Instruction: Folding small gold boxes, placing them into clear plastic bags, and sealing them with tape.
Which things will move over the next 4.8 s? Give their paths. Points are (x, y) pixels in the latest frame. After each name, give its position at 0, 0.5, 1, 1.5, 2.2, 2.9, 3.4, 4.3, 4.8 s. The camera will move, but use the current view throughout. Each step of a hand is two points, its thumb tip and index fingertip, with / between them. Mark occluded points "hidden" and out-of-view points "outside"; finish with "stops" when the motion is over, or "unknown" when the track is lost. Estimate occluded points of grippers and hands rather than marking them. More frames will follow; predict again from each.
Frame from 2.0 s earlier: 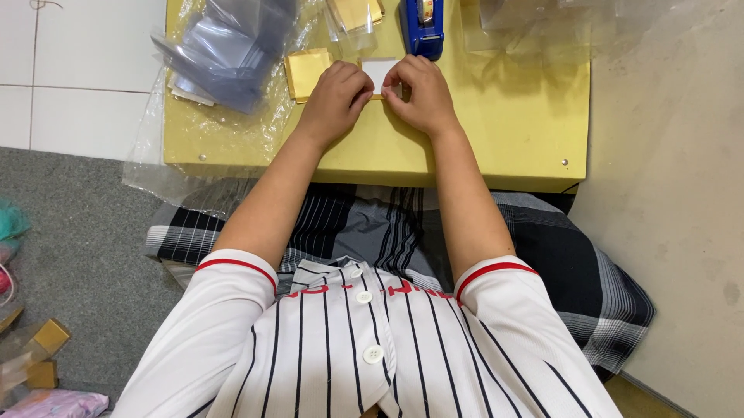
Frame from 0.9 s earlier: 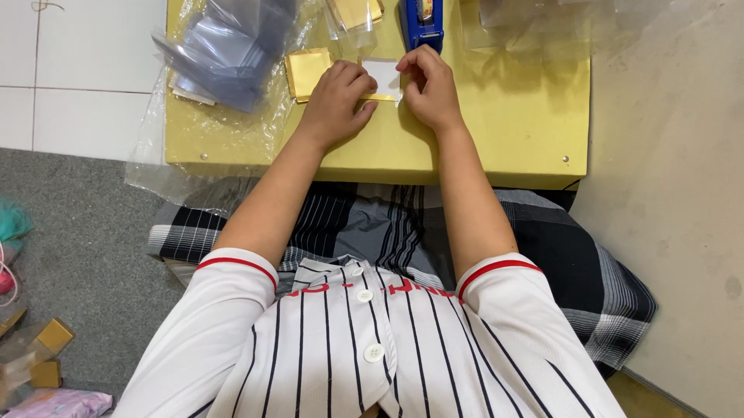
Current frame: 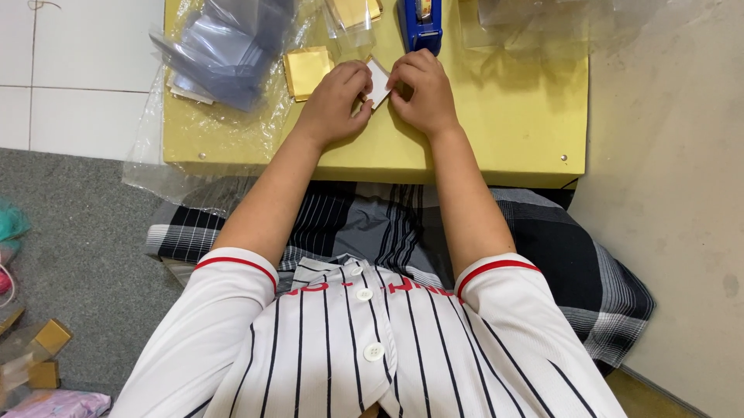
left hand: (367, 102)/(366, 91) (373, 103)/(369, 90) (372, 103)/(366, 88) (373, 105)/(366, 90) (372, 97)/(374, 89) (363, 87)/(364, 86) (362, 87)/(363, 85) (361, 87)/(363, 85) (359, 95)/(368, 83)
right hand: (394, 91)/(392, 88) (390, 94)/(391, 91) (389, 95)/(380, 57) (389, 97)/(374, 65) (387, 93)/(387, 83) (391, 85)/(397, 88) (395, 82)/(401, 86) (388, 84)/(400, 83) (410, 81)/(401, 74)

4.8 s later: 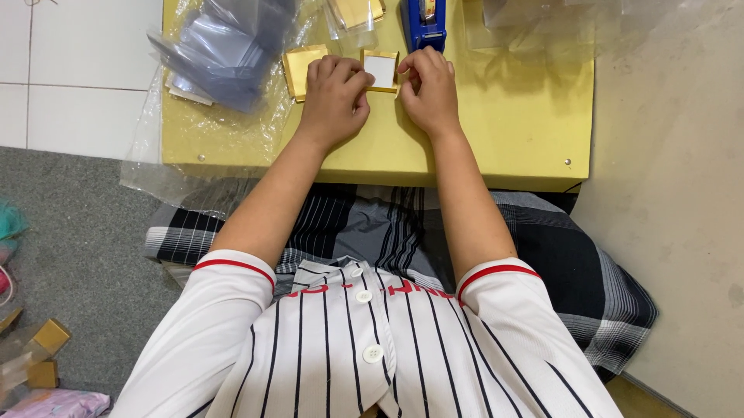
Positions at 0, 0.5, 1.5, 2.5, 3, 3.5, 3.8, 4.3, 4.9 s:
left hand: (360, 95)/(369, 83) (367, 90)/(364, 84) (359, 85)/(354, 64) (356, 102)/(359, 97) (368, 104)/(362, 104) (362, 97)/(366, 88) (367, 96)/(367, 94) (363, 106)/(369, 98) (363, 109)/(369, 103)
right hand: (411, 82)/(402, 75) (404, 85)/(395, 78) (392, 90)/(390, 79) (397, 93)/(395, 89) (389, 92)/(394, 91) (390, 86)/(392, 81) (390, 86)/(390, 79) (403, 84)/(399, 67) (394, 90)/(385, 68)

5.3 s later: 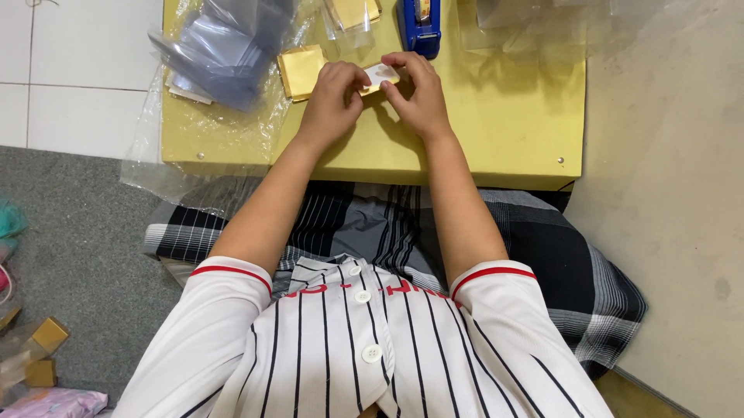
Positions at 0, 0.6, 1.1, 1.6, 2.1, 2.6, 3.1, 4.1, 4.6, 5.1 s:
gold and white folding card: (378, 78) (370, 45) (369, 56) (388, 29) (368, 38) (369, 21) (377, 29) (364, 49) stops
clear plastic box sleeve: (348, 26) (348, 26) (348, 26) (348, 26) outside (353, 3) (357, 40) (349, 64) (350, 65) (350, 71)
left hand: (354, 97)/(365, 85) (352, 63)/(345, 42) (354, 63)/(346, 46) (344, 47)/outside (335, 39)/(323, 12) (355, 38)/(349, 28) (374, 83)/(364, 34) (375, 80)/(353, 35) (373, 75)/(354, 33) (365, 66)/(356, 33)
right hand: (385, 85)/(385, 62) (386, 44)/(383, 26) (385, 58)/(385, 42) (389, 57)/(401, 48) (379, 58)/(391, 52) (380, 43)/(384, 38) (390, 40)/(390, 26) (390, 51)/(380, 46) (386, 50)/(379, 46) (383, 64)/(374, 50)

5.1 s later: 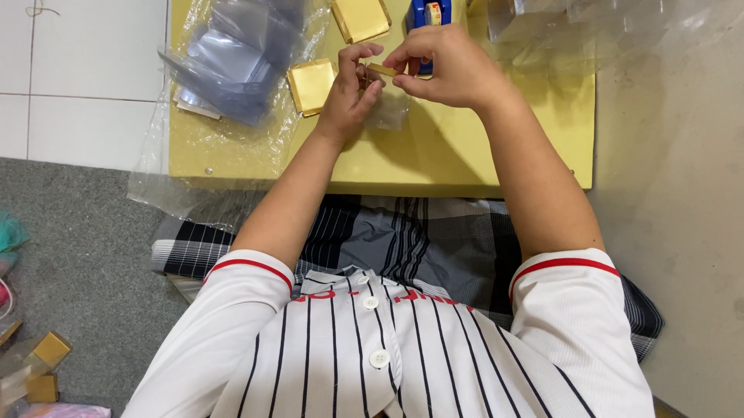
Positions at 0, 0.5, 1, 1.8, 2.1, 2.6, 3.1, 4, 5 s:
clear plastic box sleeve: (386, 98) (385, 101) (387, 100) (387, 88) (391, 64) (393, 61) (387, 61) (392, 59) (384, 65)
left hand: (381, 83)/(372, 50) (381, 85)/(373, 54) (383, 88)/(376, 55) (379, 80)/(373, 54) (387, 85)/(380, 70) (385, 82)/(383, 72) (384, 83)/(377, 73) (381, 86)/(377, 77) (369, 80)/(363, 74)
right hand: (400, 81)/(392, 68) (402, 81)/(391, 72) (403, 75)/(395, 68) (392, 78)/(385, 75) (387, 85)/(387, 80) (385, 82)/(387, 72) (386, 81)/(391, 68) (394, 86)/(400, 71) (395, 63)/(396, 57)

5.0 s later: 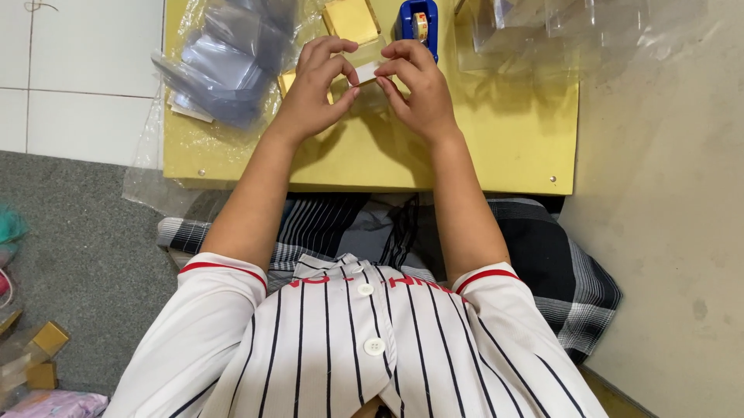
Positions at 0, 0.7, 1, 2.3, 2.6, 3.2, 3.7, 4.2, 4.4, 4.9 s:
gold and white folding card: (369, 73) (365, 64) (370, 65) (358, 61) stops
left hand: (355, 95)/(348, 88) (355, 76)/(348, 73) (355, 78)/(348, 75) (344, 71)/(336, 64) (335, 71)/(327, 63) stops
right hand: (380, 79)/(381, 74) (380, 77)/(383, 68) (381, 77)/(381, 66) (434, 43)/(436, 51) (428, 46)/(425, 54) (432, 46)/(425, 51) (432, 56)/(427, 56) (430, 60)/(425, 66) (429, 63)/(422, 74) (427, 68)/(427, 73)

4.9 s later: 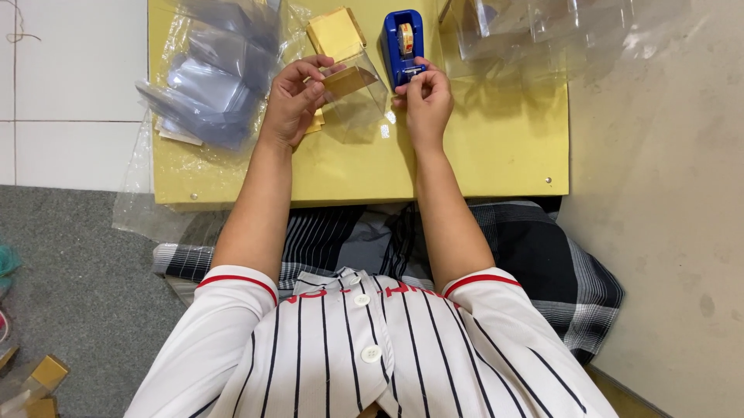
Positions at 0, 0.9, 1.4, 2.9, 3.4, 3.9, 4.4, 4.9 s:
piece of clear tape: (410, 72) (404, 72) (356, 77) hidden hidden hidden hidden hidden
left hand: (324, 89)/(317, 82) (327, 89)/(319, 82) (346, 84)/(342, 84) (347, 85)/(340, 80) (347, 81)/(340, 79) (349, 78)/(341, 76) stops
right hand: (414, 77)/(414, 82) (406, 72)/(403, 75) (367, 74)/(367, 72) (364, 70)/(360, 56) (369, 71)/(369, 67) (364, 72)/(368, 66) (366, 70)/(369, 71) (367, 78)/(365, 73)

